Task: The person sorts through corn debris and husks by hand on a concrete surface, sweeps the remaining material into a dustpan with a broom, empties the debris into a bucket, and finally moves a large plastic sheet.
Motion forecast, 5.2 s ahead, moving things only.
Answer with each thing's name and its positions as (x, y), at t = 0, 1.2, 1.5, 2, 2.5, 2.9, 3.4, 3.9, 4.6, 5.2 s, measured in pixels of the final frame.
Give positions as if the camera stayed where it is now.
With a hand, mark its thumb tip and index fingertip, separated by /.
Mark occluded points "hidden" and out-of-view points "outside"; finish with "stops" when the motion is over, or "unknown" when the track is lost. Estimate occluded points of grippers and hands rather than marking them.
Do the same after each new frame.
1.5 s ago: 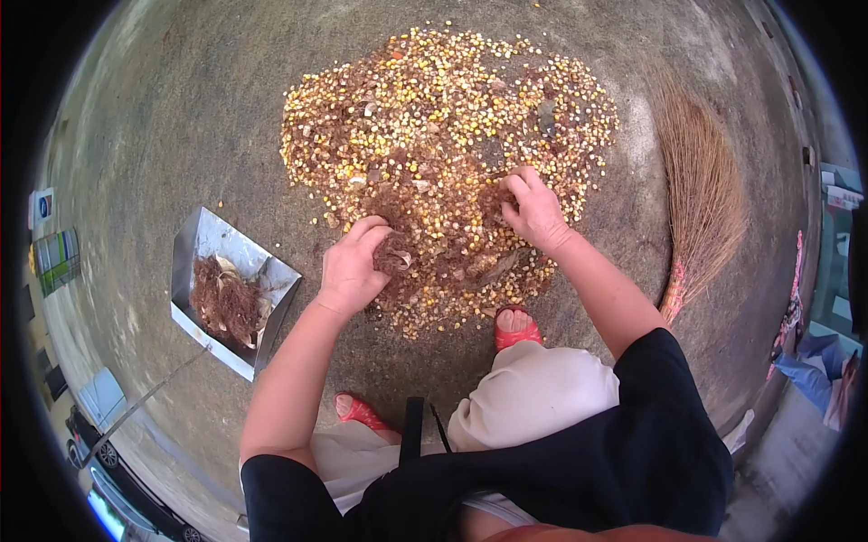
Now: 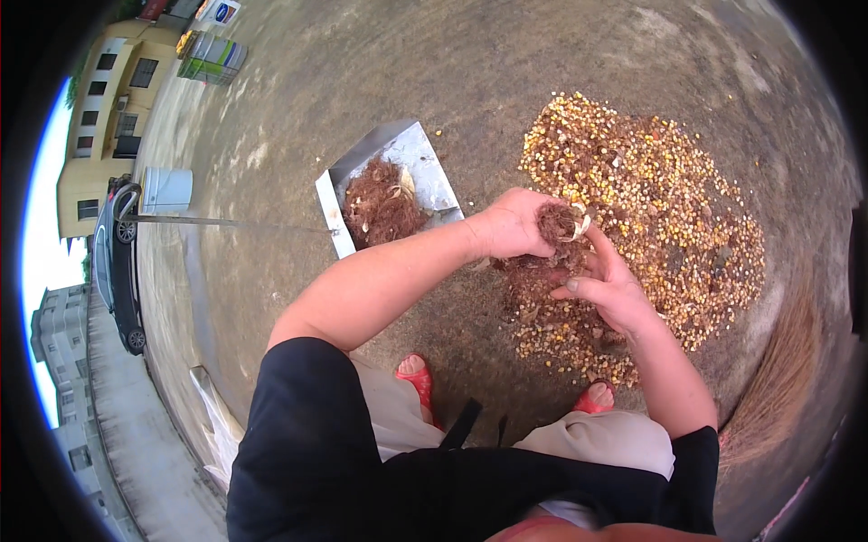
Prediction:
clump of brown corn silk with husk: (563, 224) (379, 215) stops
dark brown husk scrap: hidden (686, 305) (629, 292) (572, 237) (402, 213) (404, 201) stops
small pale corn cob piece: (569, 204) (569, 204) (569, 204) (569, 204) (569, 204) (605, 220) (600, 250) (595, 255) hidden hidden
left hand: (550, 252)/(566, 222) (550, 273)/(565, 263) (557, 243)/(564, 239) (582, 263)/(579, 251) (406, 229)/(399, 184) (403, 213)/(407, 177) (605, 241)/(609, 239) (599, 236)/(600, 242) (528, 184)/(528, 163) (439, 193)/(437, 172)
right hand: (573, 282)/(575, 223) (678, 309)/(691, 296) (625, 300)/(635, 282) (599, 341)/(606, 319) (588, 225)/(577, 209) (600, 237)/(605, 227) (600, 257)/(610, 250) (606, 258)/(613, 266) (649, 270)/(654, 264) (581, 276)/(593, 271)

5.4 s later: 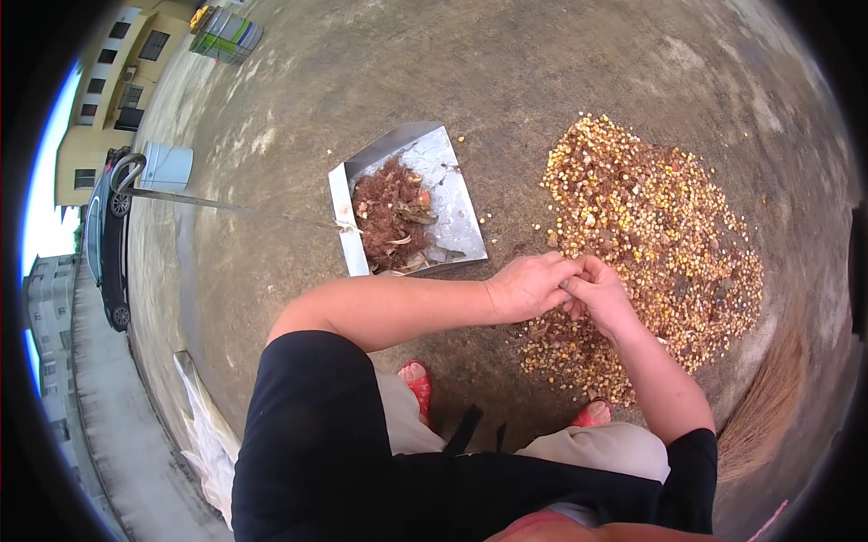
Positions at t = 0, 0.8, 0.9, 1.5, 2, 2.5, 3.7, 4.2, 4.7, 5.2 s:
straw broom: (739, 434) (739, 434) (739, 434) (708, 456) (743, 464) (828, 151) hidden hidden hidden hidden
pile of corn kernels and chaff: (640, 251) (640, 251) (640, 251) (640, 251) (640, 251) (640, 251) (640, 251) (625, 262) (705, 231) (686, 182)
left hand: (566, 296)/(580, 268) (466, 139)/(465, 137) (480, 149)/(481, 145) (493, 260)/(511, 233) (522, 273)/(543, 252) (458, 375)/(473, 355) (223, 488)/(233, 469) (111, 271)/(120, 258) (151, 229)/(171, 166) (203, 218)/(232, 187)
right hand: (563, 277)/(568, 276) (673, 369)/(672, 365) (676, 382)/(676, 379) (668, 483)/(672, 497) (657, 522)/(659, 521) (802, 255)/(806, 253) unknown

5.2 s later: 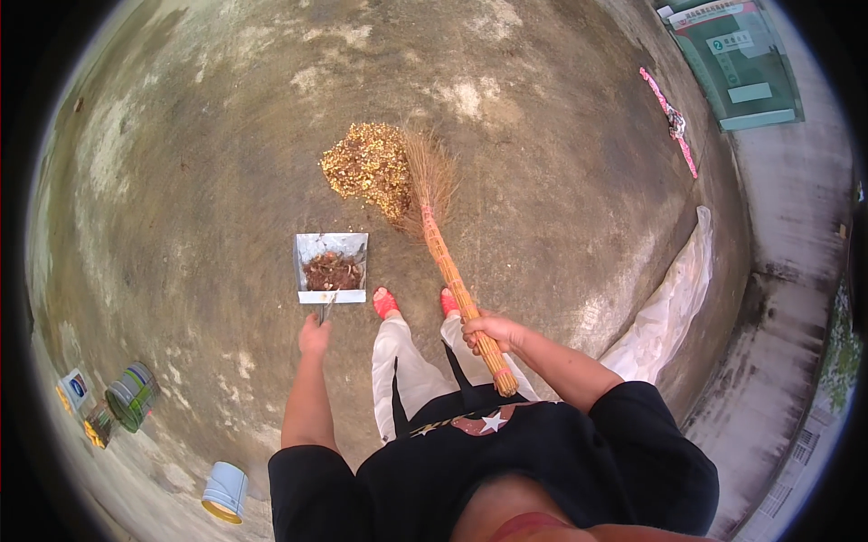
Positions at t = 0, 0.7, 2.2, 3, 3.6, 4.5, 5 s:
long-handled metal dustpan: (331, 268) (319, 306) (319, 351) (205, 196) (186, 61) outside outside
straw broom: (434, 237) (447, 254) (518, 214) outside outside hidden hidden
pile of corn kernels and chaff: (374, 169) (354, 184) (464, 146) hidden hidden hidden hidden
clump of brown corn silk with husk: (331, 272) (320, 310) (322, 352) (209, 195) (189, 56) outside outside
left hand: (326, 323)/(314, 315) (309, 387)/(305, 386) (276, 472)/(280, 472) (138, 211)/(140, 217) (131, 31)/(133, 31) unknown
right hand: (463, 330)/(464, 322) (548, 384)/(540, 363) (623, 248)/(608, 245) (438, 3)/(441, 8) outside unknown

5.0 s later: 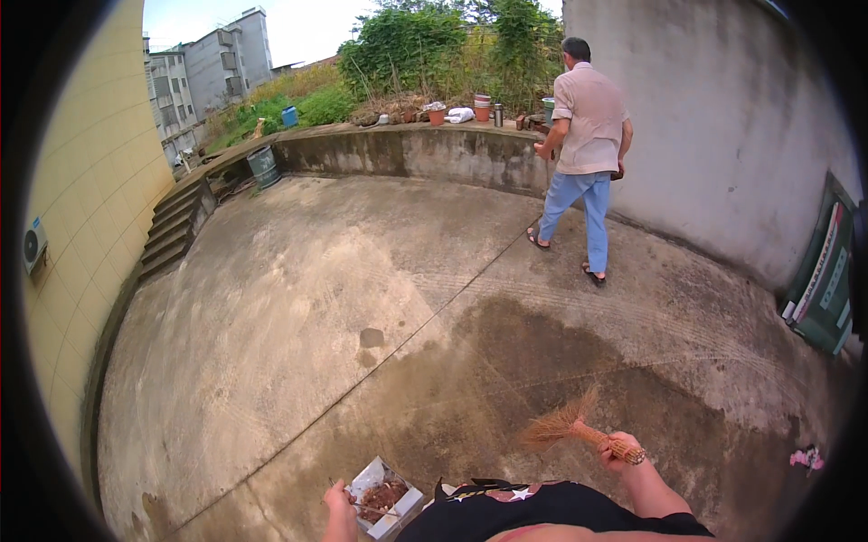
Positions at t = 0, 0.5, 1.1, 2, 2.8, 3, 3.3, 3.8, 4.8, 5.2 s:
long-handled metal dustpan: (382, 496) (390, 336) (384, 196) (364, 160) (370, 135) (374, 119) (393, 80) (393, 90) (386, 135) (396, 165)
straw broom: (580, 430) (567, 309) (465, 192) (441, 152) hidden hidden hidden hidden (435, 156) (408, 160)
clump of brown corn silk with husk: (384, 497) (393, 337) (385, 197) (364, 160) (371, 135) (375, 119) (394, 79) hidden hidden hidden
left hand: (340, 479)/(340, 487) (338, 330)/(337, 335) (355, 187)/(356, 192) (327, 144)/(328, 146) (342, 112)/(342, 114) (362, 93)/(360, 94) (404, 50)/(402, 51) (392, 56)/(390, 57) (378, 118)/(376, 118) (391, 153)/(389, 153)
right hand: (612, 434)/(603, 437) (567, 311)/(567, 311) (488, 189)/(487, 195) (453, 150)/(453, 153) (462, 143)/(461, 145) (471, 128)/(470, 130) (491, 102)/(492, 104) (490, 96)/(492, 97) (422, 159)/(421, 161) (387, 163)/(386, 165)

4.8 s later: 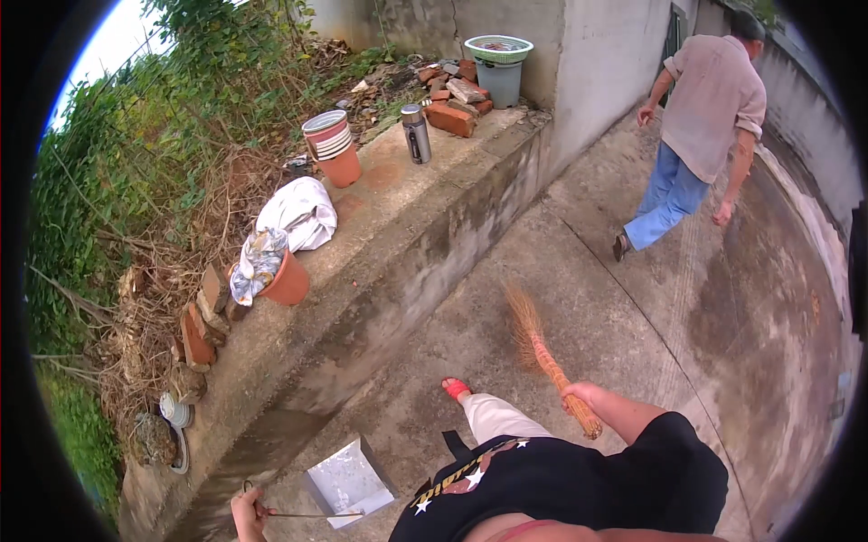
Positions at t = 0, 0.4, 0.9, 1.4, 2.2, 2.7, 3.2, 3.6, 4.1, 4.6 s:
long-handled metal dustpan: (350, 484) (424, 459) (560, 428) (714, 372) (717, 410) (750, 415) (808, 391) (805, 396) (812, 383) (826, 362)
straw broom: (545, 359) (615, 430) (729, 464) (743, 497) (754, 531) (755, 531) hidden hidden hidden hidden
left hand: (254, 487)/(257, 497) (375, 465)/(374, 468) (549, 387)/(549, 397) (706, 355)/(701, 362) (729, 366)/(727, 371) (764, 377)/(760, 379) (807, 371)/(806, 374) (811, 370)/(810, 373) (816, 363)/(815, 363) (829, 346)/(828, 348)
right hand: (562, 395)/(563, 398) (619, 481)/(619, 485) (716, 506)/(711, 510) (757, 466)/(757, 469) (750, 537)/(750, 535) (753, 533)/(751, 535) (771, 515)/(771, 514) unknown

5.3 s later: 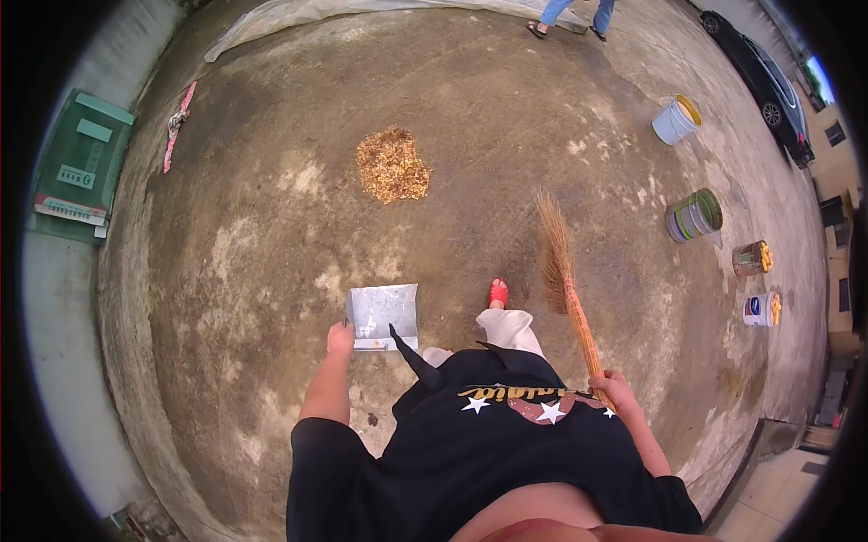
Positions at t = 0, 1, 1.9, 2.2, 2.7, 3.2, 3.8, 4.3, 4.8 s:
long-handled metal dustpan: (382, 317) (406, 181) (391, 159) (392, 158) (402, 154) (398, 160) (386, 171) (385, 181) (390, 171)
straw broom: (572, 301) (460, 72) (389, 124) (398, 129) (431, 145) (427, 84) (407, 111) (406, 128) (387, 73)
pile of corn kernels and chaff: (393, 165) (393, 165) (382, 174) (385, 169) (385, 155) (386, 150) (379, 166) (373, 174) (372, 156)
left hand: (352, 325)/(349, 328) (413, 192)/(411, 199) (406, 165)/(402, 169) (409, 164)/(404, 168) (406, 166)/(402, 170) (407, 168)/(403, 172) (407, 160)/(406, 161) (406, 159)/(407, 161) (418, 161)/(413, 164)
right hand: (592, 380)/(592, 379) (528, 73)/(529, 78) (449, 112)/(444, 110) (468, 102)/(463, 102) (506, 93)/(502, 99) (508, 55)/(504, 55) (461, 88)/(460, 88) (453, 65)/(454, 67) (438, 5)/(437, 7)

